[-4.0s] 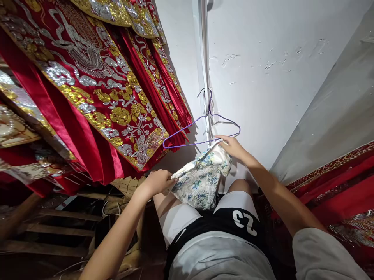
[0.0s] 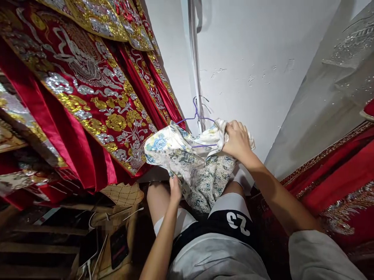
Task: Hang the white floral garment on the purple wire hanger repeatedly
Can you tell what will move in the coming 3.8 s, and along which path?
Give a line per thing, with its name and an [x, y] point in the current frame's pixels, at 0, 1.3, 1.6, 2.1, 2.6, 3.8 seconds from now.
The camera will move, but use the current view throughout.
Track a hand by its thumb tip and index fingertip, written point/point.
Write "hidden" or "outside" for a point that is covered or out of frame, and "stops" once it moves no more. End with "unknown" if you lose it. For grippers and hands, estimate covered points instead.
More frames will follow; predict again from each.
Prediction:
white floral garment: [200, 165] [199, 163] [198, 165] [202, 166] [203, 160] [218, 181]
right hand: [218, 137]/[219, 125] [198, 172]/[201, 181] [198, 131]/[201, 140] [196, 135]/[197, 145] [201, 170]/[204, 178] [222, 166]/[218, 158]

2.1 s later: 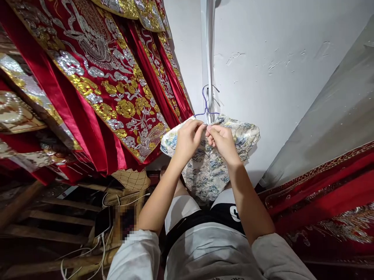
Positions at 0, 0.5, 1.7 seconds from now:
white floral garment: [209, 159] [210, 154] [224, 176]
left hand: [205, 125]/[207, 128] [171, 152]/[172, 158] [204, 186]/[196, 191]
right hand: [205, 127]/[206, 137] [207, 163]/[210, 171] [231, 161]/[227, 152]

